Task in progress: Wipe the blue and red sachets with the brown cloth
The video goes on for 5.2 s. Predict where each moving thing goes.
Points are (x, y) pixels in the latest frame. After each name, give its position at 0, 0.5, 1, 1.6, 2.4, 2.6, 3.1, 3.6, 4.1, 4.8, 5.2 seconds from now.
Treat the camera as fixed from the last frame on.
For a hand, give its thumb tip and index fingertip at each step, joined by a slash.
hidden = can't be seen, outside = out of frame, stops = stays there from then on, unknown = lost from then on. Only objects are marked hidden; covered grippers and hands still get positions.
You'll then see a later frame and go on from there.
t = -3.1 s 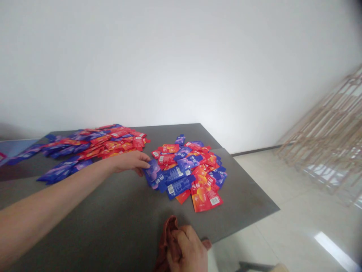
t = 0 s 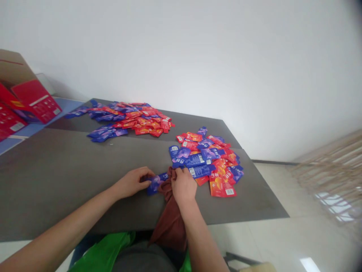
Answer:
brown cloth: (170, 214) (171, 210) (162, 212) (165, 211) (161, 212) (173, 209) (173, 210) (176, 213) (178, 216) (163, 213) (167, 211)
blue sachet: (159, 182) (159, 185) (162, 183) (164, 183) (164, 182) (160, 186) (161, 185) (163, 185) (163, 184) (168, 180) (168, 180)
left hand: (151, 183)/(155, 181) (154, 185)/(154, 185) (152, 191)/(153, 188) (154, 191)/(157, 186) stops
right hand: (175, 172)/(176, 175) (173, 177)/(175, 178) (157, 186)/(159, 185) (160, 186)/(161, 185) (157, 185)/(158, 186) (167, 180)/(167, 180) (170, 180)/(170, 180) (173, 178)/(173, 179) (177, 175)/(177, 177) (161, 188)/(160, 188) (165, 184)/(164, 183)

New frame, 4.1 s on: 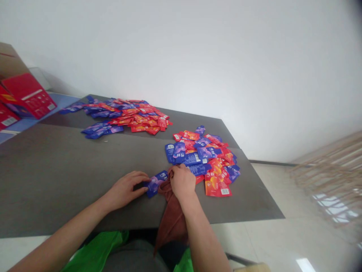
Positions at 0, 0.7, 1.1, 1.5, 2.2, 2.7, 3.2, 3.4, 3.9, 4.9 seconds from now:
brown cloth: (171, 215) (156, 211) (160, 209) (171, 223) (168, 219) (168, 220) (168, 218) (168, 217) (167, 216) (157, 210)
blue sachet: (157, 182) (162, 178) (162, 179) (160, 182) (159, 181) (169, 182) (171, 171) (171, 169) (171, 175) (160, 184)
left hand: (148, 188)/(153, 183) (148, 188)/(151, 184) (148, 188)/(151, 184) (148, 188)/(152, 182) (152, 198)/(156, 184) (163, 193)/(165, 184) (162, 176)/(156, 182) (163, 172)/(159, 177) (167, 179)/(163, 179) (150, 186)/(150, 190)
right hand: (172, 174)/(172, 175) (154, 186)/(154, 186) (158, 182)/(158, 181) (174, 182)/(174, 183) (178, 200)/(177, 199) (177, 201)/(177, 199) (177, 201)/(177, 200) (178, 201)/(177, 199) (178, 200)/(177, 199) (160, 186)/(160, 185)

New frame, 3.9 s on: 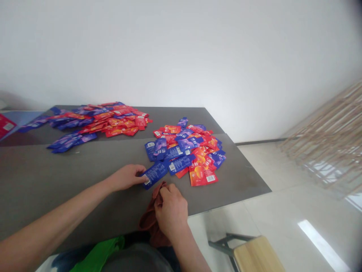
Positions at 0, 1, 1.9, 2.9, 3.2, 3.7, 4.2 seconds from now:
brown cloth: (152, 217) (140, 213) (143, 216) (138, 217) (158, 222) (157, 221) (155, 223)
blue sachet: (154, 175) (140, 186) (145, 186) (147, 184) (143, 192) stops
left hand: (149, 179)/(146, 180) (130, 191)/(132, 195) (132, 191)/(133, 195) (132, 192)/(135, 194) (132, 192)/(135, 194) stops
right hand: (162, 198)/(161, 198) (140, 188)/(141, 187) (143, 192)/(144, 191) (141, 196)/(143, 194) (160, 176)/(161, 177) (159, 177)/(160, 177) (155, 178)/(157, 178)

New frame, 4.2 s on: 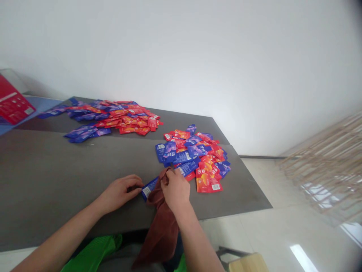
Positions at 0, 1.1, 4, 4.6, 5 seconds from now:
brown cloth: (161, 222) (167, 209) (145, 196) (125, 217) (134, 215)
blue sachet: (153, 187) (160, 178) (186, 171) stops
blue sachet: hidden hidden (60, 126) (137, 182) (133, 176)
left hand: (142, 189)/(145, 189) (141, 188)/(145, 189) (62, 129)/(65, 134) (131, 192)/(134, 191) (130, 190)/(135, 184)
right hand: (165, 178)/(166, 178) (179, 170)/(179, 170) (149, 191)/(148, 190) (128, 190)/(129, 189) (141, 182)/(142, 181)

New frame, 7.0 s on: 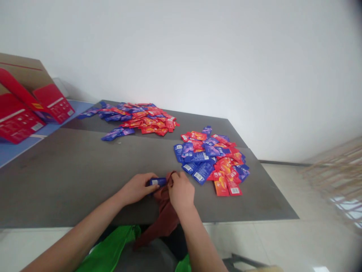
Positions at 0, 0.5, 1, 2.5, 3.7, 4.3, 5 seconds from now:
brown cloth: (164, 214) (163, 214) (162, 215) (150, 206) (157, 210) (174, 228) (168, 229)
blue sachet: (159, 182) (161, 183) (159, 184) (166, 187) (160, 188) (163, 193) (171, 190)
left hand: (157, 186)/(158, 185) (156, 187)/(160, 184) (156, 187)/(160, 183) (156, 187)/(160, 186) (157, 187)/(161, 184) (158, 186)/(160, 183) (165, 184)/(167, 184)
right hand: (172, 180)/(172, 180) (171, 180)/(171, 181) (168, 182)/(168, 182) (156, 186)/(157, 186) (164, 187)/(164, 187) (181, 211)/(180, 211) (173, 214)/(173, 214)

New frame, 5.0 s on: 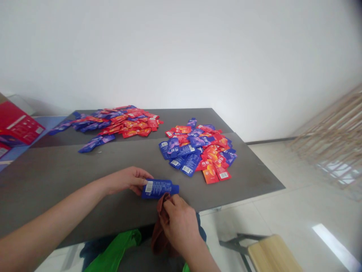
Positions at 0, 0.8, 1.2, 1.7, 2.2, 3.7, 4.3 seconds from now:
brown cloth: (160, 228) (159, 225) (159, 225) (157, 209) (153, 207) (163, 209) (155, 207)
blue sachet: (159, 189) (146, 165) (149, 181) (147, 181) (141, 182) (148, 181) (146, 181)
left hand: (150, 184)/(155, 184) (138, 162)/(136, 163) (141, 187)/(140, 186) (136, 184)/(139, 180) (139, 189)/(141, 179) stops
right hand: (164, 212)/(164, 212) (166, 213)/(166, 213) (167, 213)/(166, 214) (159, 187)/(162, 188) (155, 177)/(156, 176) (159, 173)/(160, 172) (150, 181)/(152, 177)

